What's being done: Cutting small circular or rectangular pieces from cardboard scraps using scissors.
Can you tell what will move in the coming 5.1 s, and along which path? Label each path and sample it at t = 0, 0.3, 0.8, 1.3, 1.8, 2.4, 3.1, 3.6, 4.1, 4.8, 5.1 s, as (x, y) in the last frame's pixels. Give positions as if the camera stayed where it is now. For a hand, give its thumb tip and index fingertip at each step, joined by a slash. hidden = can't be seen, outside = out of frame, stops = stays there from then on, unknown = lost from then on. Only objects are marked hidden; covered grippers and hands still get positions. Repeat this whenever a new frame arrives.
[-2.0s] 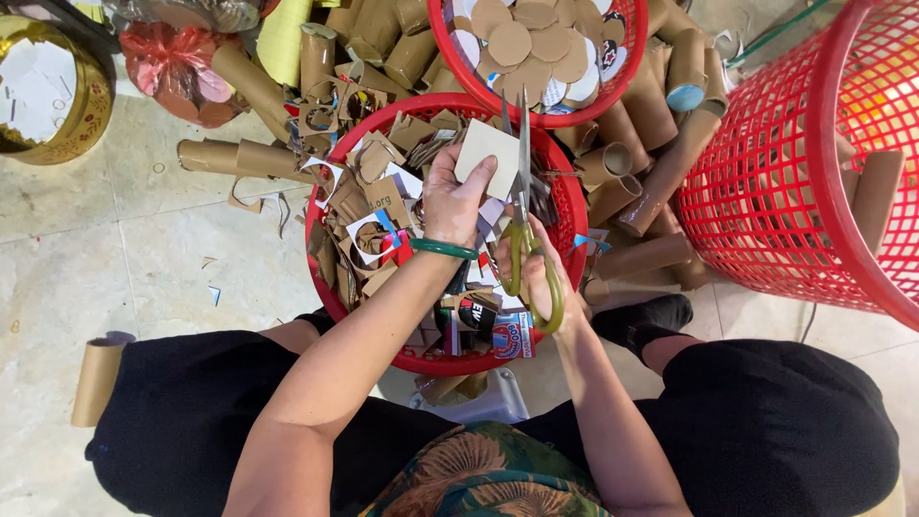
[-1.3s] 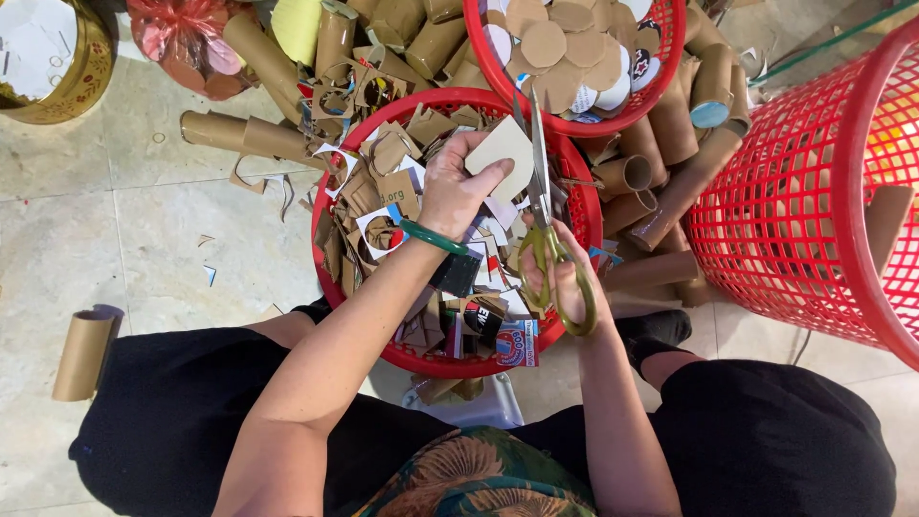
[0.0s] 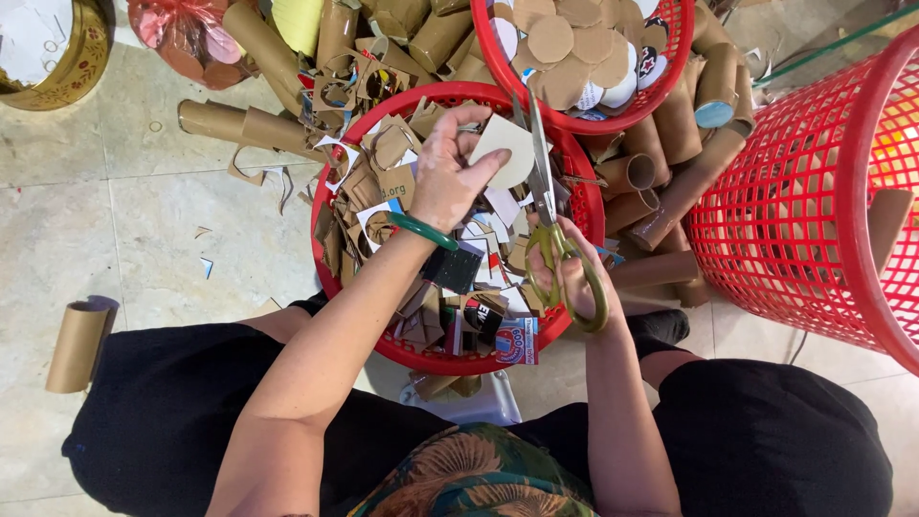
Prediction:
left hand: (504, 154)/(488, 116) (510, 164)/(500, 133) (504, 157)/(502, 136) (500, 143)/(495, 124) (504, 145)/(486, 123) (504, 142)/(502, 124) (514, 158)/(506, 125) (516, 163)/(509, 130) (511, 166)/(509, 137) (492, 149)/(486, 134) (500, 160)/(492, 149)
right hand: (577, 260)/(531, 218) (580, 269)/(531, 212) (586, 261)/(543, 219) (588, 264)/(547, 220) (580, 232)/(530, 228) (582, 276)/(535, 222) (575, 269)/(548, 215) (583, 272)/(533, 219) stops

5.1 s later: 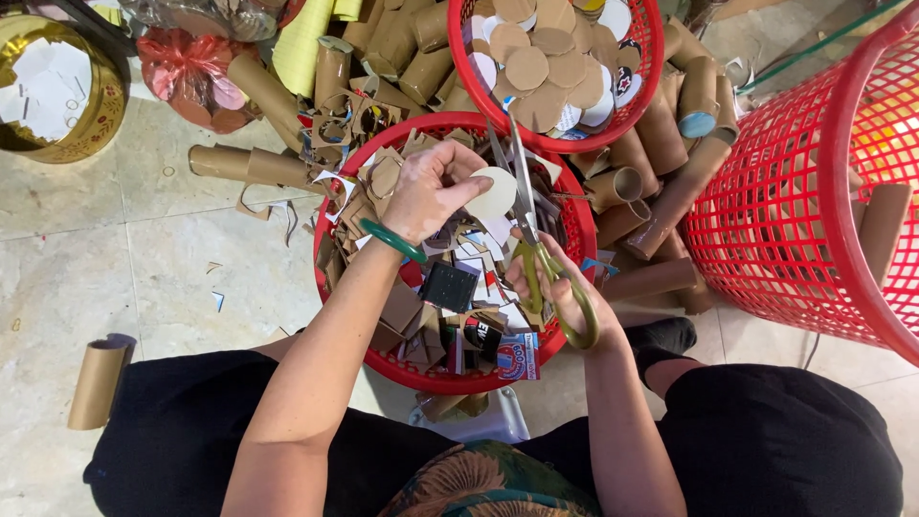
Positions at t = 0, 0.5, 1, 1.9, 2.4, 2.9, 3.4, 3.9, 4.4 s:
large scissors with olive-gold handles: (530, 237) (530, 239) (560, 221) (537, 227) (526, 234) (531, 235) (530, 239) stops
white cardboard piece: (490, 192) (486, 194) (489, 92) (513, 68) stops
brown cardboard piece: hidden hidden hidden (482, 154) (490, 175) (489, 179) (487, 187) (489, 194) (480, 190)
left hand: (486, 184)/(478, 173) (483, 184)/(473, 175) (447, 117)/(430, 66) (469, 154)/(473, 146) (479, 178)/(482, 167) (482, 181)/(486, 165) (486, 184)/(483, 166) (485, 189)/(486, 171) (477, 182)/(474, 160)
right hand: (570, 283)/(516, 235) (556, 280)/(519, 241) (587, 252)/(543, 227) (563, 267)/(518, 221) (544, 282)/(510, 228) (568, 293)/(510, 233) (572, 296)/(513, 232) (578, 305)/(513, 235) (565, 297)/(508, 244)

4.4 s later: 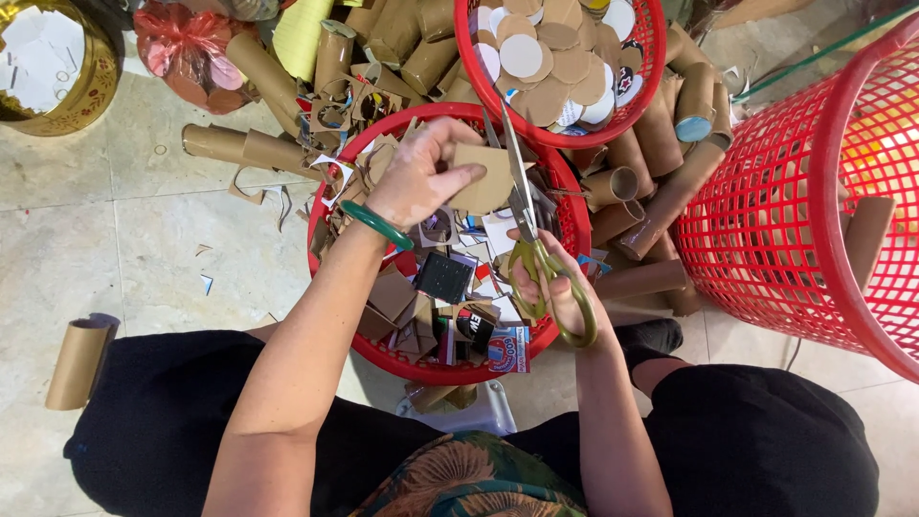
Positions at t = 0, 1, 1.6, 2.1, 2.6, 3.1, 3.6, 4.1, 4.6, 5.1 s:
large scissors with olive-gold handles: (528, 234) (527, 235) (525, 228) (530, 233) (529, 238) (535, 237) (537, 235) (536, 234) (536, 234) (554, 229)
left hand: (480, 170)/(478, 148) (488, 176)/(474, 157) (497, 180)/(492, 163) (502, 193)/(504, 172) (496, 188)/(499, 166) (487, 177)/(486, 157) (485, 171)/(480, 148) (487, 171)/(485, 149) (487, 172)/(481, 155) (476, 156)/(476, 146)
right hand: (567, 286)/(508, 233) (565, 295)/(509, 235) (556, 284)/(519, 223) (564, 294)/(528, 227) (563, 295)/(516, 234) (579, 291)/(514, 237) (579, 289)/(517, 231) (570, 288)/(512, 234) (582, 282)/(516, 237) (569, 263)/(533, 237)

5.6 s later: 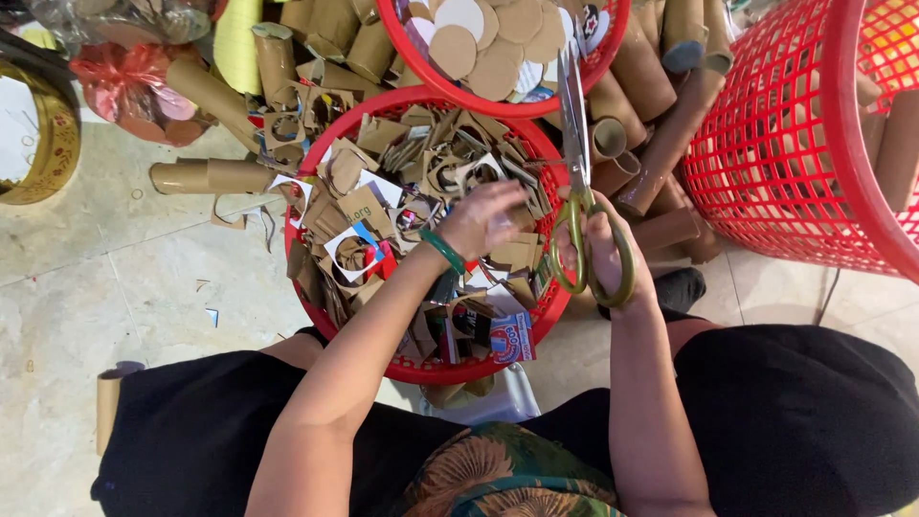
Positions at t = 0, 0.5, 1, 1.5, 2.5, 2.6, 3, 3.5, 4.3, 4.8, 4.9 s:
large scissors with olive-gold handles: (580, 187) (573, 199) (561, 210) (521, 231) (512, 218) (508, 210) (506, 189) (516, 176) (513, 194) (507, 197) (506, 190)
brown cardboard piece with white back: hidden hidden (424, 164) (430, 137) (462, 138) (464, 139) (462, 138) (470, 141) (466, 144) stops
left hand: (520, 231)/(531, 197) (425, 191)/(422, 191) (402, 158)/(402, 157) (416, 137)/(412, 118) (466, 151)/(426, 103) (467, 150)/(449, 121) (467, 149)/(453, 129) (478, 154)/(469, 127) (461, 156)/(460, 110) (452, 142)/(438, 117) (457, 147)/(446, 124)
right hand: (604, 214)/(562, 192) (582, 216)/(557, 199) (573, 236)/(546, 216) (527, 255)/(506, 226) (533, 272)/(515, 210) (528, 261)/(507, 203) (528, 242)/(503, 184) (554, 222)/(507, 178) (544, 239)/(513, 186) (523, 234)/(499, 201) (542, 231)/(501, 191)

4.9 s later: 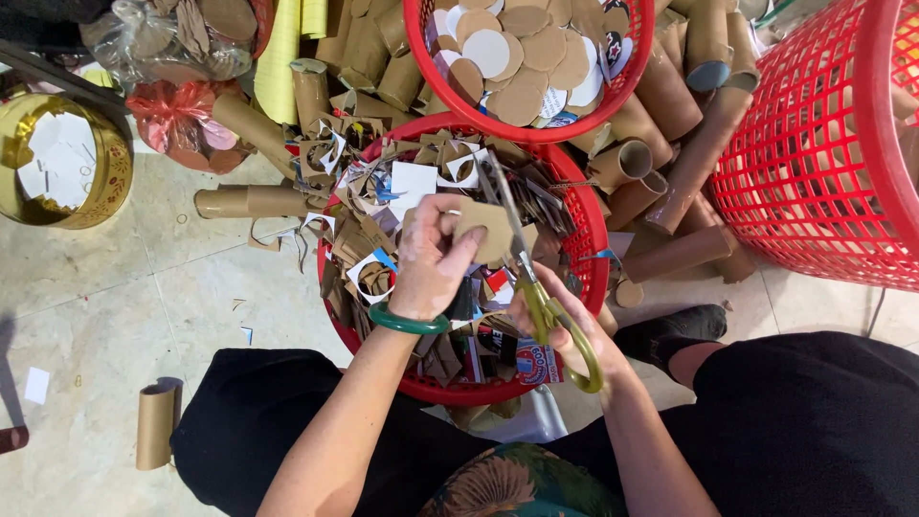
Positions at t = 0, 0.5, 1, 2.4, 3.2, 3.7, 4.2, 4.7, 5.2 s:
large scissors with olive-gold handles: (527, 276) (537, 276) (533, 272) (528, 273) (529, 272) (537, 273) (559, 246) (573, 250) (554, 259)
brown cardboard piece with white back: (482, 230) (473, 224) (471, 222) (471, 219) (484, 228) (478, 219) (494, 158) (561, 21) (561, 21)
left hand: (478, 232)/(467, 207) (473, 220)/(467, 200) (472, 209)/(461, 187) (474, 220)/(465, 198) (483, 223)/(479, 206) (460, 212)/(463, 205) (453, 165)/(452, 139) (485, 249)/(494, 219) (469, 203)/(480, 184)
right hand: (562, 335)/(523, 264) (577, 330)/(526, 267) (572, 326)/(520, 270) (567, 326)/(517, 273) (568, 323)/(519, 263) (567, 318)/(521, 271) (573, 282)/(541, 249) (576, 275)/(558, 249) (564, 295)/(546, 255)

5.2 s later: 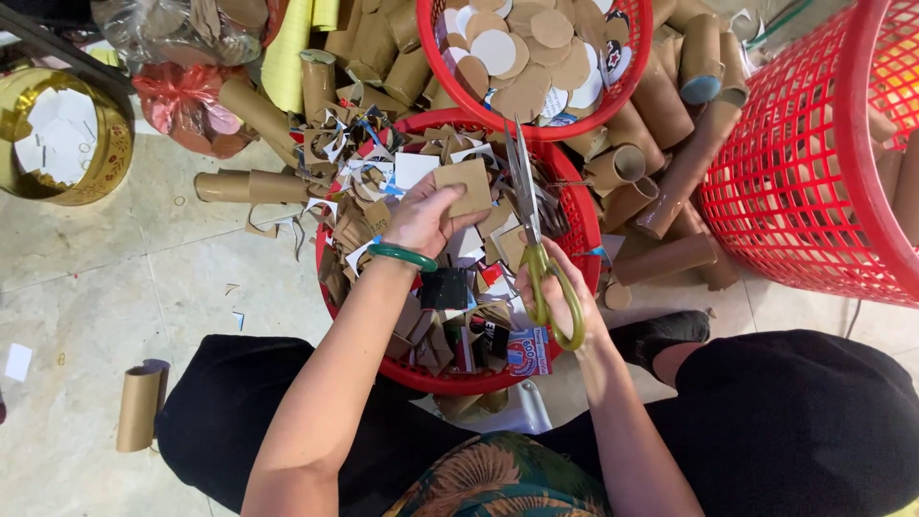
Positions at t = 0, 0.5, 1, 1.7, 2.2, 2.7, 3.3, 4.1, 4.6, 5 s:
large scissors with olive-gold handles: (534, 241) (519, 246) (519, 252) (514, 236) (510, 234) (510, 237) (503, 234) (512, 237) stops
brown cardboard piece: (464, 188) (480, 204) (474, 210) (471, 200) (476, 198) (463, 193) (460, 197) (476, 197) (464, 186) (470, 198)
left hand: (456, 185)/(467, 168) (486, 207)/(488, 189) (478, 211)/(481, 195) (472, 199)/(471, 177) (473, 195)/(466, 174) (465, 189)/(457, 167) (468, 191)/(452, 164) (483, 200)/(477, 177) (467, 193)/(459, 165) (474, 205)/(469, 178)
right hand: (543, 272)/(527, 239) (539, 305)/(524, 235) (549, 303)/(513, 242) (542, 283)/(521, 233) (533, 284)/(514, 225) (542, 282)/(509, 236) (535, 291)/(504, 232) (536, 288)/(511, 233) (534, 285)/(499, 241) (543, 296)/(501, 241)

